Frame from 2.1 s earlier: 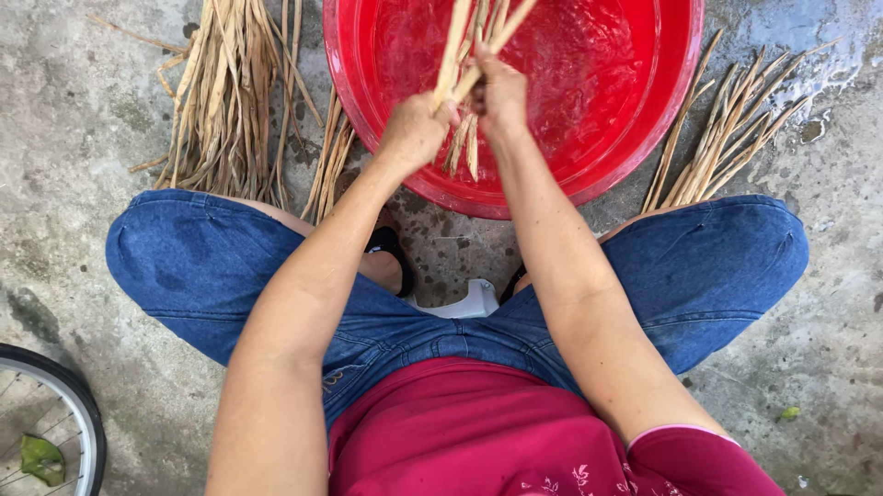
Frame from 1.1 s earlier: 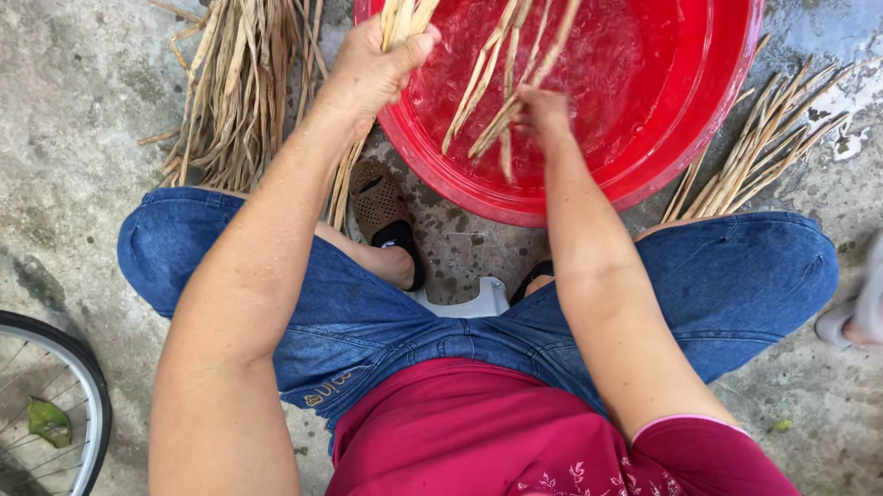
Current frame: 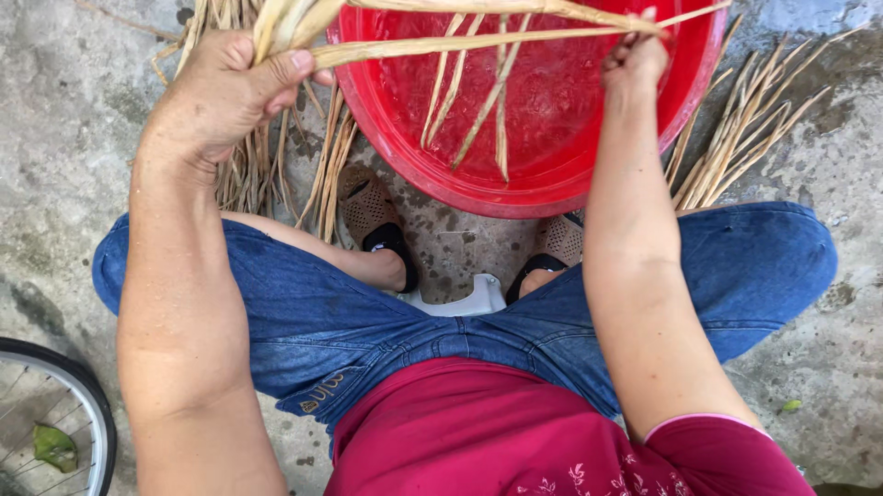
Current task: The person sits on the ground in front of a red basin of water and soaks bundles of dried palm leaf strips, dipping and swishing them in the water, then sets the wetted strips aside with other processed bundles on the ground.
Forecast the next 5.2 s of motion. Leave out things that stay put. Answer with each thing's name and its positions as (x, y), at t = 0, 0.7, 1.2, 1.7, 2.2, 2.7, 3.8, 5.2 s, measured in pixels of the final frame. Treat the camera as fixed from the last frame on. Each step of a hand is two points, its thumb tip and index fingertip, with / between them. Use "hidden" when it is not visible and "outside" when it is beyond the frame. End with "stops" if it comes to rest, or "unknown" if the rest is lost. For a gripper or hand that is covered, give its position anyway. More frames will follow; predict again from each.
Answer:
bunch of palm leaf strips: (297, 28) (370, 29) (422, 35) (220, 8) (338, 25) (419, 36) hidden outside
left hand: (314, 60)/(323, 70) (403, 54)/(397, 61) (420, 77)/(408, 57) outside (369, 38)/(368, 51) (420, 73)/(414, 59) unknown
right hand: outside/(634, 7) (484, 111)/(505, 117) (430, 55)/(422, 72) (617, 32)/(584, 41) (514, 96)/(512, 105) (437, 36)/(426, 57) (419, 71)/(436, 29) (444, 11)/(428, 32)

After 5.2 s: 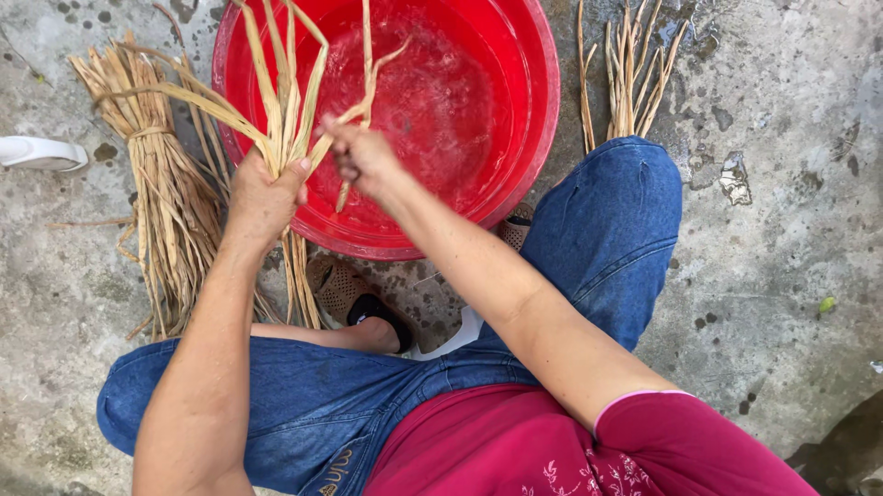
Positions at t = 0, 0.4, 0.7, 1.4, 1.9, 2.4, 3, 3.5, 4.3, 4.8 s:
bunch of palm leaf strips: (283, 117) (134, 131) (35, 158) (275, 124) (306, 115) (179, 175) (320, 114) (378, 105) (374, 112) (465, 108)
left hand: (310, 160)/(305, 154) (158, 199)/(151, 208) (86, 164)/(82, 146) (306, 151)/(305, 150) (329, 158)/(320, 144) (221, 219)/(221, 222) (339, 144)/(338, 141) (448, 177)/(435, 173) (416, 148)/(412, 150) (295, 66)/(306, 71)
right hand: (327, 113)/(322, 133) (480, 63)/(473, 65) (419, 95)/(421, 105) (364, 153)/(367, 158) (330, 123)/(333, 135) (478, 50)/(463, 60) (378, 146)/(385, 143) (391, 147)/(396, 146) (409, 205)/(413, 194) (610, 115)/(617, 121)

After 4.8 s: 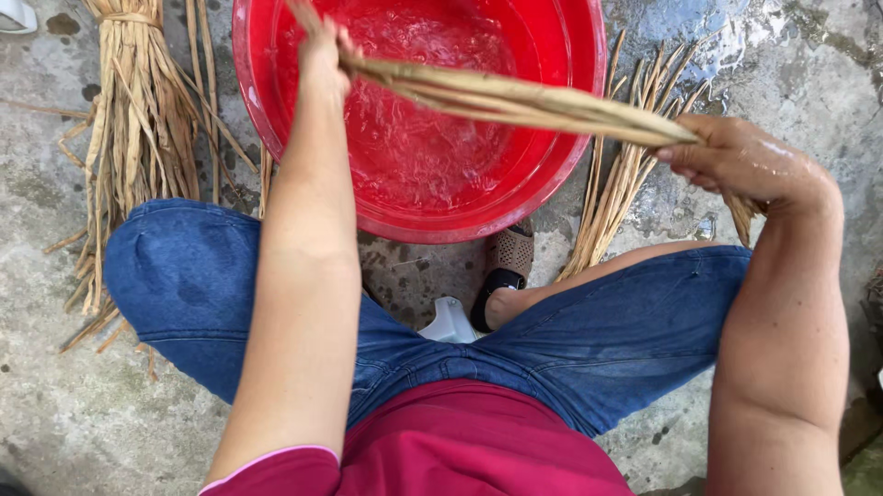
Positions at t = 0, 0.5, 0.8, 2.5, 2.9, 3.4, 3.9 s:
bunch of palm leaf strips: (517, 102) (429, 67) (398, 65) (699, 210) (618, 199) (654, 138) (654, 138)
left hand: outside/(341, 7) (352, 1)/outside (417, 114)/(405, 135) outside outside outside (486, 249)/(528, 227)
right hand: (651, 151)/(652, 159) (495, 110)/(502, 100) (439, 135)/(440, 127) (694, 202)/(686, 200) (590, 243)/(599, 243) (631, 104)/(641, 90) (488, 46)/(493, 19)

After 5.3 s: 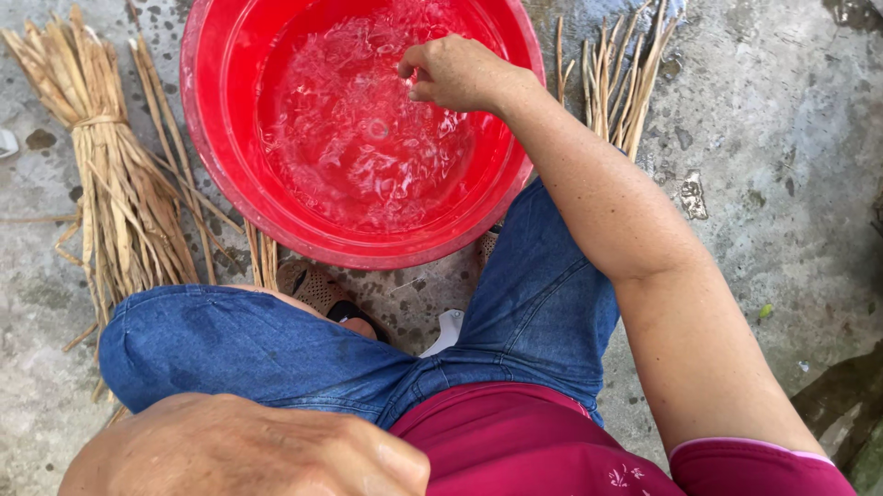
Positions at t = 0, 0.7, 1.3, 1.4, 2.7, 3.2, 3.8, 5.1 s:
bunch of palm leaf strips: (262, 255) (262, 255) (260, 211) (260, 212) (203, 206) outside (348, 119) (361, 108)
right hand: (414, 91)/(407, 68) (457, 82)/(450, 62) (477, 86)/(471, 65) (479, 85)/(473, 65) (454, 84)/(448, 65) (463, 57)/(454, 34) (528, 99)/(513, 69) (369, 193)/(367, 196)

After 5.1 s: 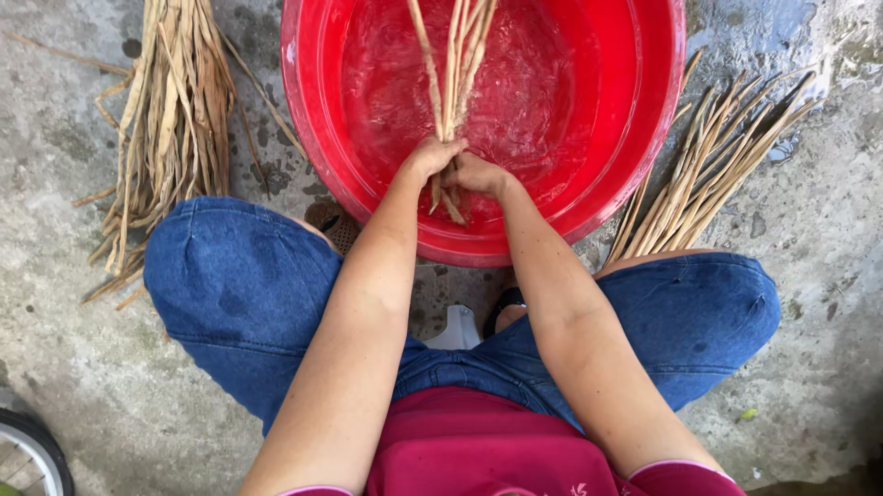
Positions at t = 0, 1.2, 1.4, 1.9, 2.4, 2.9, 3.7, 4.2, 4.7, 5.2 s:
bunch of palm leaf strips: (455, 90) (427, 69) (449, 85) (443, 90) (448, 64) (474, 99) (446, 109) (399, 77) (375, 59) (386, 69)
left hand: (475, 132)/(467, 141) (409, 128)/(409, 128) (441, 147)/(437, 149) (449, 147)/(441, 140) (460, 103)/(455, 90) (487, 159)/(488, 162) (435, 162)/(440, 179) (435, 91)/(431, 69) (425, 99)/(414, 75) (429, 123)/(425, 108)
right hand: (425, 176)/(422, 176) (576, 53)/(512, 50) (439, 64)/(414, 67) (503, 99)/(518, 95) (458, 107)/(461, 99) (461, 124)/(467, 133) (578, 23)/(527, 23) (474, 139)/(431, 134) (427, 139)/(423, 128) (434, 150)/(428, 135)

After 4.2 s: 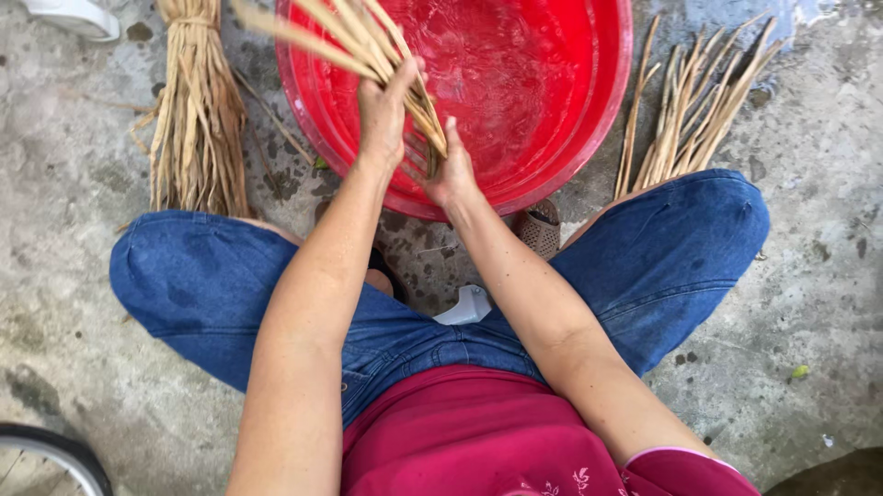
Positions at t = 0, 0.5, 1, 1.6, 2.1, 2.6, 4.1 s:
bunch of palm leaf strips: (379, 62) (356, 47) (368, 58) (371, 61) (388, 90) (318, 42) (412, 66)
left hand: (410, 65)/(405, 49) (405, 79)/(392, 60) (413, 103)/(408, 91) (419, 114)/(416, 108) (403, 137)/(406, 131) (344, 56)/(355, 46) (424, 94)/(426, 95)
right hand: (456, 112)/(418, 117) (412, 112)/(407, 107) (421, 125)/(414, 115) (450, 91)/(440, 93) (493, 62)/(477, 73) unknown

